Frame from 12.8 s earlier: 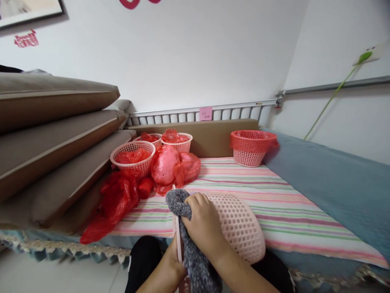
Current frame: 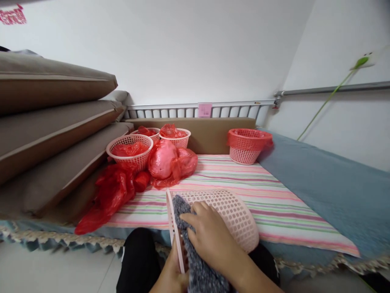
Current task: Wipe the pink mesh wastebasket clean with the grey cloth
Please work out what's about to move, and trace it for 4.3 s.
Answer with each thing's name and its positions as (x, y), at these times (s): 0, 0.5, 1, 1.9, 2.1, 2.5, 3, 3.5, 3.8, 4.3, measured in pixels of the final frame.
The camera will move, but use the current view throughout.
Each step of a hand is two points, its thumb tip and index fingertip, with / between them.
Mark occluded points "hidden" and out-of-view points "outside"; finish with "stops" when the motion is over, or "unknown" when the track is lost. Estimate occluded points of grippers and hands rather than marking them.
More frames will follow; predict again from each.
pink mesh wastebasket: (213, 225) (212, 224) (212, 223) (213, 220) (213, 220) (194, 207) (195, 207) (198, 213) (197, 213) (201, 218)
grey cloth: (196, 248) (198, 250) (201, 255) (195, 254) (198, 255) (187, 248) (197, 243) (192, 237) (182, 223) (186, 250)
right hand: (191, 226)/(180, 218) (179, 208)/(175, 209) (185, 225)/(175, 217) (183, 230)/(179, 227) (187, 235)/(179, 221) (184, 239)/(176, 216) (193, 224)/(180, 206) (177, 205)/(168, 193) (174, 188)/(169, 183) (179, 233)/(169, 220)

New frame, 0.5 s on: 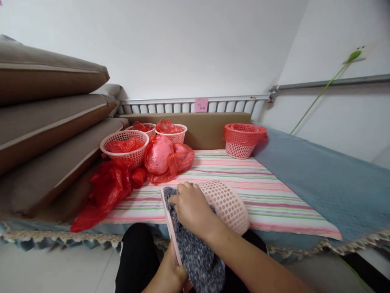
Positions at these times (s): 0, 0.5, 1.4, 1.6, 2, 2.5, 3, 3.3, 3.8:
pink mesh wastebasket: (208, 218) (207, 217) (208, 214) (209, 213) (190, 202) (191, 202) (194, 208) (193, 208) (197, 212)
grey cloth: (194, 243) (197, 247) (191, 247) (194, 248) (183, 241) (193, 237) (188, 230) (178, 218) (183, 244)
right hand: (175, 203)/(171, 205) (181, 220)/(171, 213) (179, 225)/(175, 221) (183, 229)/(175, 216) (181, 233)/(172, 211) (189, 218)/(176, 202) (173, 201)/(163, 189) (170, 183)/(165, 179) (175, 228)/(165, 216)

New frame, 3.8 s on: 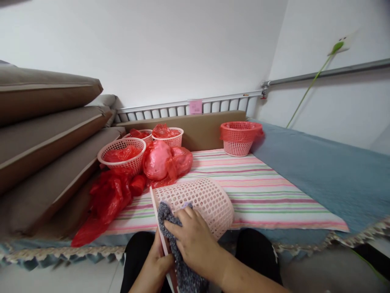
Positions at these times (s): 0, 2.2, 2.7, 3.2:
grey cloth: (181, 251) (167, 204) (213, 209) (170, 231)
right hand: (173, 234)/(162, 223) (158, 222)/(156, 203) (215, 184)/(212, 174) (157, 208)/(149, 199)

